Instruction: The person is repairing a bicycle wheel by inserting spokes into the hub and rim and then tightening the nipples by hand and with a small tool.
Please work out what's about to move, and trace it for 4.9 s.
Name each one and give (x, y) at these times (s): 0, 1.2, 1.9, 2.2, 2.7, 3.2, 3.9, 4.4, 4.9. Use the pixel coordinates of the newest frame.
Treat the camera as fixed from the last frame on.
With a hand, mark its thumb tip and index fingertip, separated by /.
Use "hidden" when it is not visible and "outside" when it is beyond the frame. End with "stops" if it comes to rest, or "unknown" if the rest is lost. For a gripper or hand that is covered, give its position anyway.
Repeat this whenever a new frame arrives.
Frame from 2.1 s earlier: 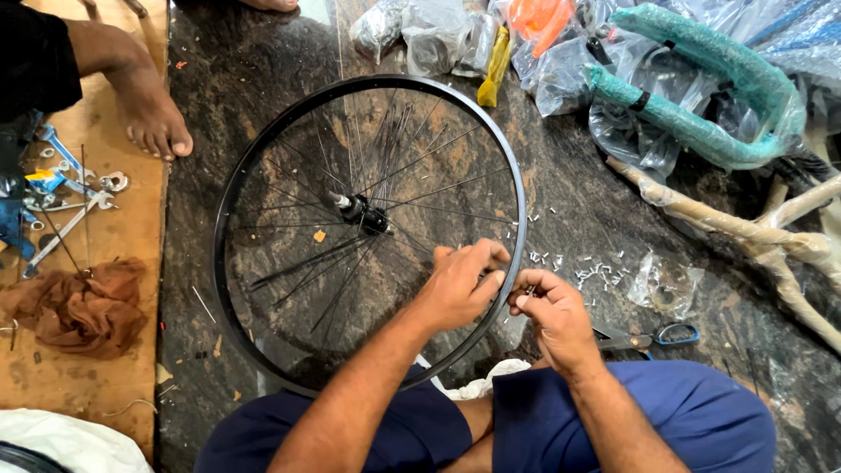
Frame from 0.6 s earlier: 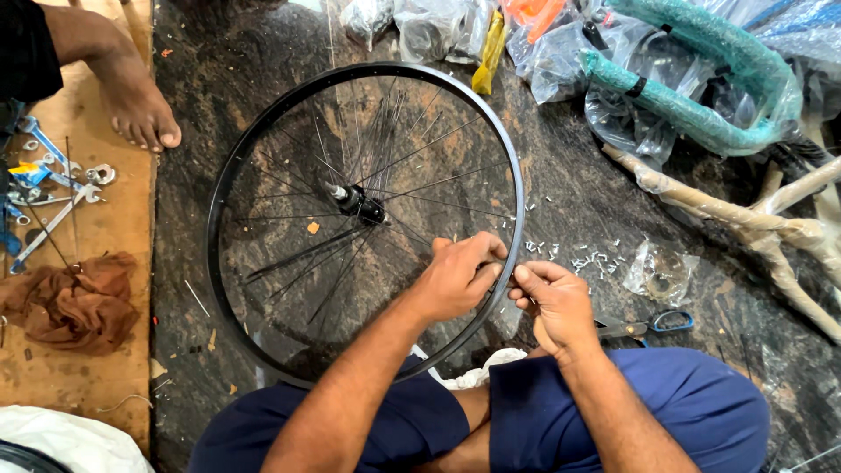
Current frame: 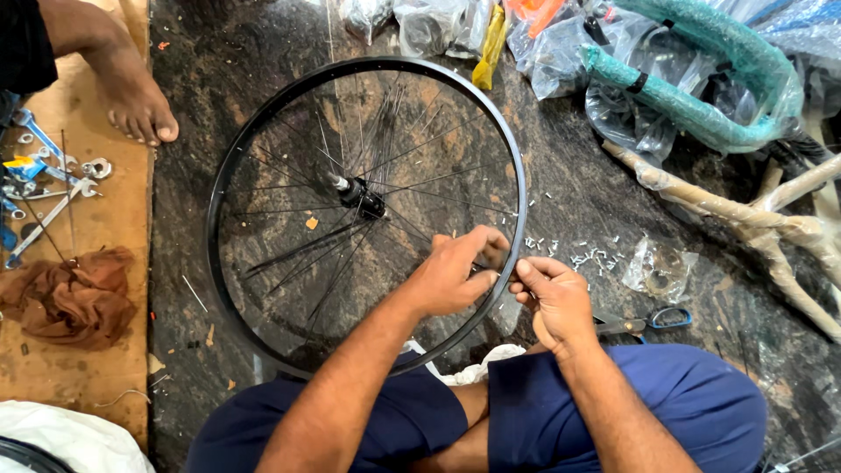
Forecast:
black spoked bicycle wheel: (367, 218) (374, 218) (363, 229) (360, 232) (355, 232) (367, 227) (400, 232) (417, 224) (416, 218)
left hand: (492, 276)/(501, 249) (480, 295)/(481, 299) (488, 285)/(487, 282) (486, 286)/(485, 285) (484, 286)/(484, 284) (472, 276)/(468, 269) (475, 260)/(467, 255) (250, 159)/(236, 157) (244, 167)/(233, 149)
right hand: (524, 264)/(516, 264) (544, 242)/(539, 245) (528, 299)/(526, 287) (518, 311)/(520, 299) (508, 309)/(508, 285) (527, 291)/(524, 274) (543, 267)/(518, 263) (543, 278)/(516, 272) (542, 276)/(519, 270)

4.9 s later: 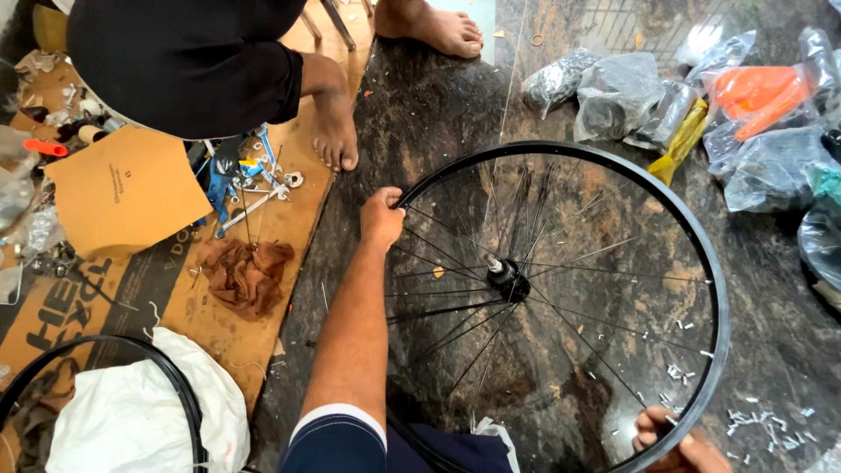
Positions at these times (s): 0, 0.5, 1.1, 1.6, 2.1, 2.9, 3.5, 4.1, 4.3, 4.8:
black spoked bicycle wheel: (545, 306) (504, 312) (504, 296) (503, 293) (503, 294) (516, 312) (523, 318) (520, 314) (515, 315) (512, 312)
left hand: (402, 211)/(399, 194) (614, 418)/(626, 393) (629, 410)/(645, 410) (622, 404)/(643, 410) (631, 403)/(644, 405) (644, 404)/(656, 377) (643, 402)/(657, 365) (645, 395)/(654, 373) stops
right hand: (684, 429)/(653, 406) (659, 438)/(641, 416) (656, 427)/(662, 413) (657, 424)/(656, 415) (654, 424)/(657, 416) (647, 416)/(650, 409) (652, 411)/(658, 404) stops

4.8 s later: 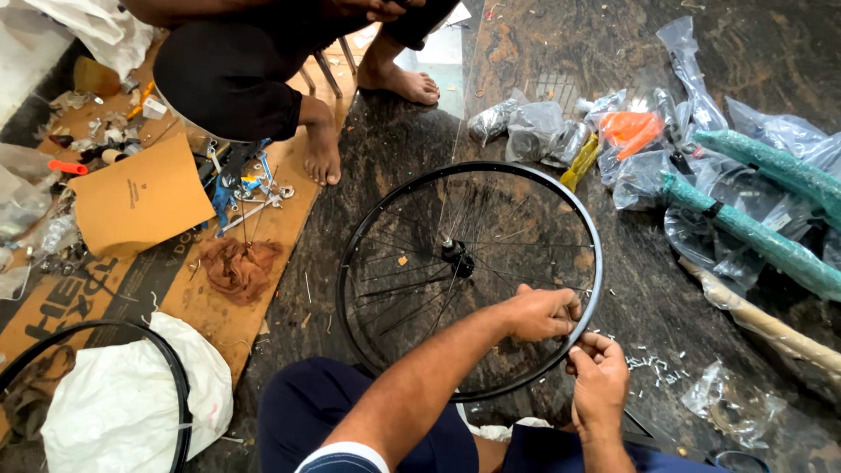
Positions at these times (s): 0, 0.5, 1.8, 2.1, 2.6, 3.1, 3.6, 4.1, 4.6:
black spoked bicycle wheel: (469, 280) (467, 277) (471, 272) (469, 275) (468, 279) (467, 277) (466, 282) (452, 280) (443, 276)
left hand: (566, 331)/(571, 316) (563, 327)/(569, 311) (438, 267)/(436, 264) (436, 263)/(432, 257) (468, 344)/(473, 350) (480, 348)/(478, 342) (505, 339)/(505, 335) (522, 352)/(524, 360) (519, 345)/(519, 345)
right hand: (575, 348)/(583, 338) (575, 345)/(581, 334) (561, 343)/(560, 362) (563, 343)/(563, 360) (556, 341)/(561, 360) (549, 343)/(552, 366) (549, 354)/(550, 372) (582, 383)/(579, 378) (545, 377)/(549, 368)

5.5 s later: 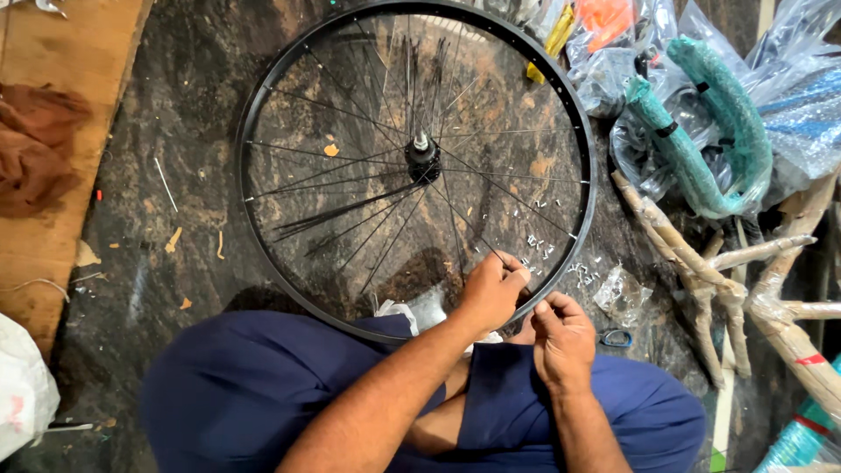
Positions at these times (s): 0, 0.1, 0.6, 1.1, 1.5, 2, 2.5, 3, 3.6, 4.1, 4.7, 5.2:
black spoked bicycle wheel: (417, 172) (417, 172) (419, 169) (417, 169) (414, 171) (415, 176) (428, 182) (434, 184) (438, 174) stops
left hand: (525, 272)/(518, 270) (526, 272)/(520, 270) (531, 268)/(525, 264) (529, 267)/(522, 264) (530, 266)/(521, 265) (540, 273)/(543, 264) (547, 279)/(554, 266) (546, 282)/(554, 261) (541, 283)/(556, 259) (542, 286)/(558, 263) (540, 283)/(553, 265) (546, 285)/(560, 265)
right hand: (541, 306)/(542, 298) (541, 306)/(541, 297) (546, 304)/(548, 294) (546, 298)/(547, 290) (543, 298)/(544, 291) (541, 292)/(545, 282) (531, 290)/(535, 280) (532, 294)/(535, 283) (541, 305)/(537, 297) (539, 302)/(531, 292) (536, 296)/(528, 289) (540, 293)/(531, 287)

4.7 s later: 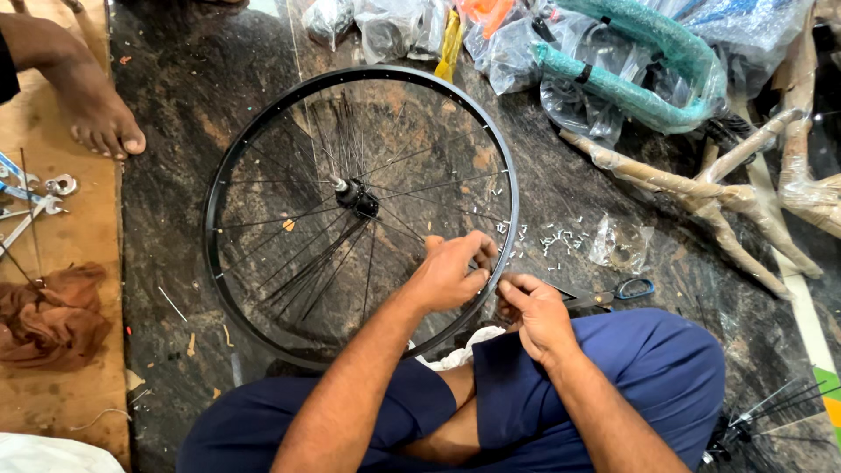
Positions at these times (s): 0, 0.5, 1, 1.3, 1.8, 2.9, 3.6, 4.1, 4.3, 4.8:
black spoked bicycle wheel: (361, 217) (364, 216) (365, 213) (375, 208) (347, 221) (346, 221) (362, 222) (365, 224) (368, 228) (386, 222)
left hand: (483, 273)/(490, 252) (486, 273)/(492, 250) (455, 255)/(440, 244) (460, 296)/(460, 296) (467, 286)/(461, 278) (468, 286)/(463, 279) (477, 286)/(463, 271) (481, 292)/(478, 273) (485, 292)/(486, 272) (486, 293)/(495, 258)
right hand: (505, 284)/(498, 281) (504, 280)/(496, 278) (502, 277)/(497, 275) (520, 266)/(515, 265) (500, 304)/(499, 293) (486, 302)/(491, 293) (490, 299)/(491, 287) (500, 296)/(496, 286) (495, 296)/(494, 292) (503, 289)/(504, 273)

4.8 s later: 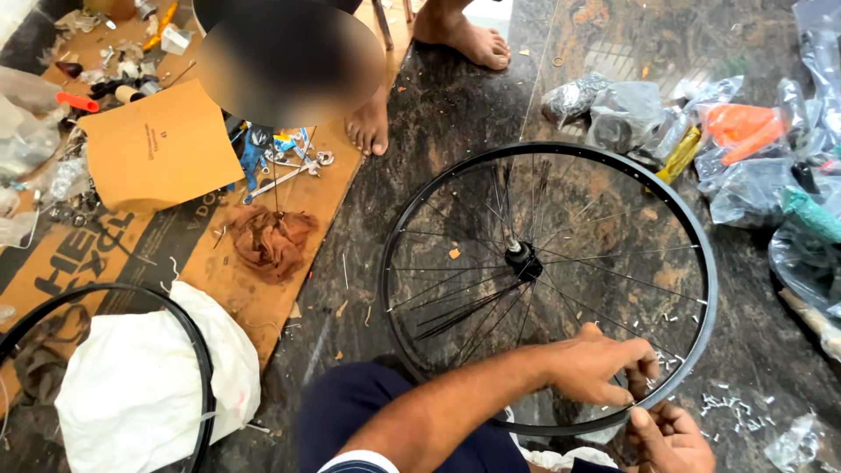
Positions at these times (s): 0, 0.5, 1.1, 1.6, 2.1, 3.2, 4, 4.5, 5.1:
black spoked bicycle wheel: (548, 286) (550, 287) (547, 290) (546, 290) (536, 302) (533, 298) (562, 270) (569, 280) (549, 268)
left hand: (625, 401)/(650, 373) (626, 400)/(651, 378) (644, 392)/(656, 379) (487, 144)/(490, 123) (475, 160)/(486, 148) (568, 151)/(586, 136) (644, 370)/(658, 359) (666, 342)/(672, 327) (665, 325)/(670, 299)
right hand: (639, 415)/(647, 401) (645, 415)/(651, 400) (638, 411)/(643, 399) (608, 417)/(624, 411) (596, 425)/(609, 423) (590, 430)/(596, 425) (643, 381)/(646, 360) (638, 380)/(646, 362) (633, 379)/(640, 363)

